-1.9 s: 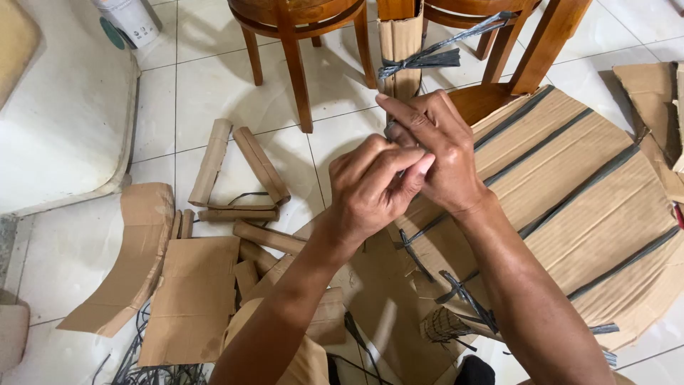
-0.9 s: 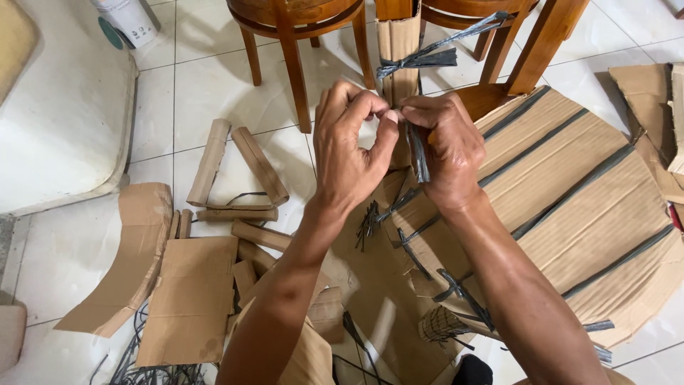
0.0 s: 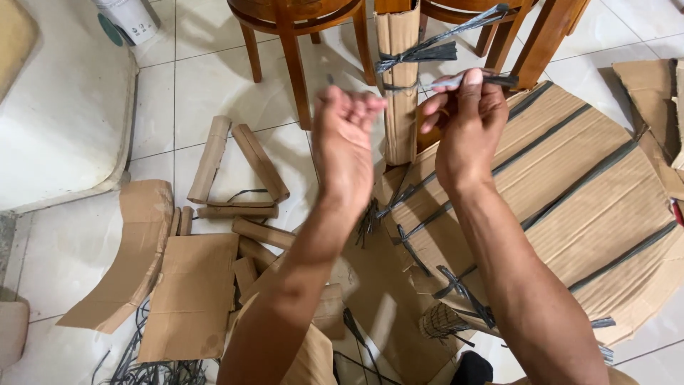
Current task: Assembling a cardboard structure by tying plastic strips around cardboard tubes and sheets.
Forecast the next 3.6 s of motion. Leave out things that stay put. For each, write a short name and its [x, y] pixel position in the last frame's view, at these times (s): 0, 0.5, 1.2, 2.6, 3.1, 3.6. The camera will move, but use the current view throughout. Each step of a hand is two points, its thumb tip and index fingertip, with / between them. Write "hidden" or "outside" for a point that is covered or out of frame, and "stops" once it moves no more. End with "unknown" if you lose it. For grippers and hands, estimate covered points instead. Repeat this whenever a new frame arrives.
dark gray plastic strip: [427, 86] [415, 89] [399, 90] [409, 91] [415, 99] [414, 93]
left hand: [334, 94]/[340, 104] [328, 74]/[334, 95] [325, 84]/[336, 101] [397, 101]/[394, 94] [406, 97]/[402, 97] [401, 95]/[406, 86]
right hand: [475, 72]/[451, 86] [443, 92]/[422, 69] [421, 90]/[412, 90] [413, 91]/[414, 84] [406, 91]/[416, 93] [416, 91]/[418, 92]

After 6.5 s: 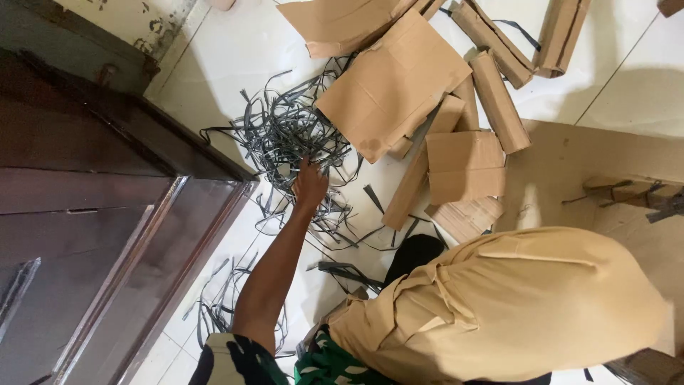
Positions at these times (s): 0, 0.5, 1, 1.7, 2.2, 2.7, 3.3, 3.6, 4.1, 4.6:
dark gray plastic strip: hidden [307, 131] [477, 88] outside outside outside outside outside outside outside
left hand: [323, 177]/[320, 167] [328, 125]/[312, 108] [475, 123]/[467, 129] outside outside outside outside outside outside outside

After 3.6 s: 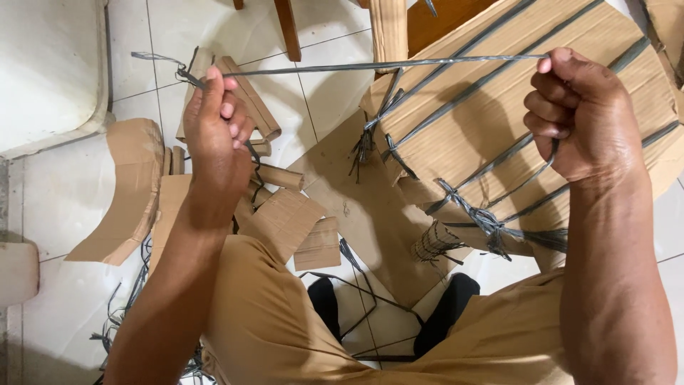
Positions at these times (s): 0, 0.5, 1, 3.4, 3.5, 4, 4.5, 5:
dark gray plastic strip: [385, 64] [388, 67] [286, 117] hidden hidden hidden hidden hidden
knotted dark gray plastic strip: hidden hidden hidden [66, 344] [33, 348] [91, 339] [267, 287] [383, 69]
left hand: [209, 75]/[228, 86] [204, 78]/[228, 93] [289, 117]/[295, 122] [64, 338]/[82, 343] [35, 344]/[52, 350] [115, 337]/[110, 337] [252, 295]/[254, 291] [264, 126]/[270, 138]
right hand: [563, 52]/[549, 67] [575, 55]/[563, 64] [363, 159]/[369, 99] [384, 202]/[378, 178] [388, 228]/[383, 205] [404, 211]/[399, 201] [287, 299]/[310, 306] outside

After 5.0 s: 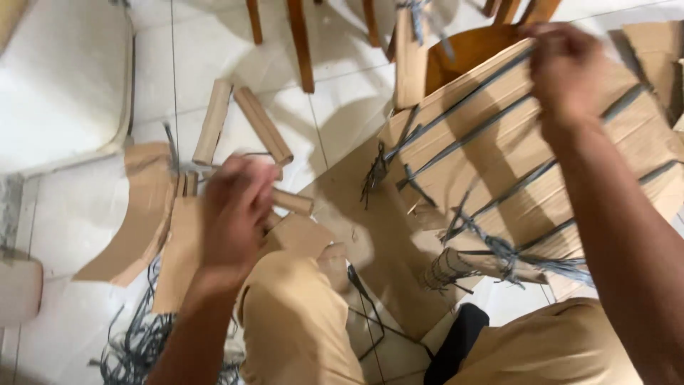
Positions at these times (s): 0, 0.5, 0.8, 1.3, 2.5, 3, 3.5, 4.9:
knotted dark gray plastic strip: [374, 123] [432, 42] [383, 35] [383, 42] [379, 70] [379, 58] [376, 55] [399, 105]
left hand: [265, 170]/[270, 181] [392, 31]/[394, 49] [345, 22]/[365, 22] [351, 62]/[357, 52] [358, 84]/[360, 81] [352, 78]/[354, 76] [344, 82]/[344, 79] [396, 106]/[397, 103]
right hand: [547, 29]/[523, 31] [426, 45]/[416, 55] [459, 43]/[448, 43] [468, 63]/[458, 56] [455, 82]/[449, 85] [440, 79]/[429, 76] [440, 86]/[428, 81] [407, 96]/[397, 91]

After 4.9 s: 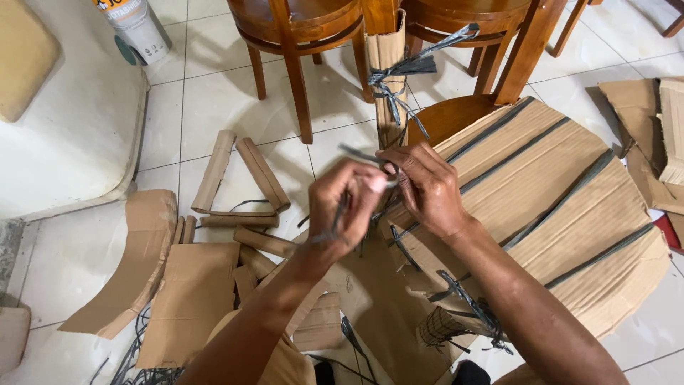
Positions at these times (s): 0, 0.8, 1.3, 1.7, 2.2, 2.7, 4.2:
knotted dark gray plastic strip: [385, 171] [387, 150] [391, 133] [393, 132] [393, 123] [397, 127] [394, 140]
left hand: [381, 174]/[383, 171] [379, 140]/[381, 134] [371, 133]/[371, 135] [367, 131]/[372, 127] [364, 121]/[366, 112] [366, 121]/[369, 120] [373, 99]/[380, 109]
right hand: [393, 162]/[384, 157] [409, 168]/[394, 167] [429, 117]/[408, 125] [454, 104]/[434, 106] [454, 111]/[431, 114] [467, 127]/[446, 130] [416, 165]/[409, 186]

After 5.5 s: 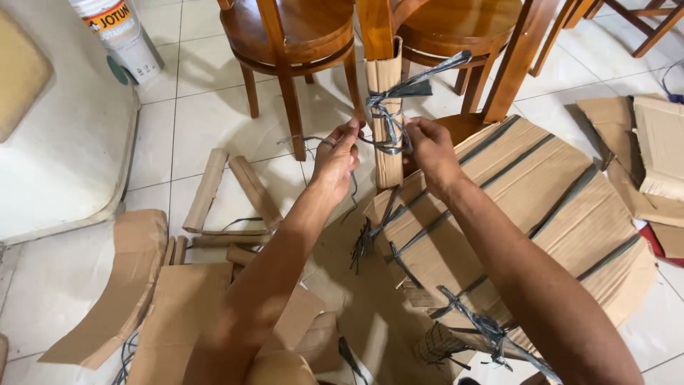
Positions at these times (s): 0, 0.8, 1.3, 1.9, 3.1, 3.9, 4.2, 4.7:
knotted dark gray plastic strip: [387, 149] [383, 153] [381, 148] [383, 147] [391, 173] [382, 173] stops
left hand: [354, 121]/[358, 128] [357, 118]/[353, 129] [353, 139]/[347, 147] [318, 141]/[324, 138] [399, 183]/[400, 184] [376, 172]/[376, 171] [363, 184]/[370, 182] [379, 178]/[379, 169]
right hand: [406, 127]/[396, 131] [385, 110]/[382, 110] [440, 138]/[432, 137] [395, 162]/[394, 163] [393, 184]/[383, 166] [389, 177]/[384, 173] [394, 177]/[386, 176] [393, 182]/[387, 184]

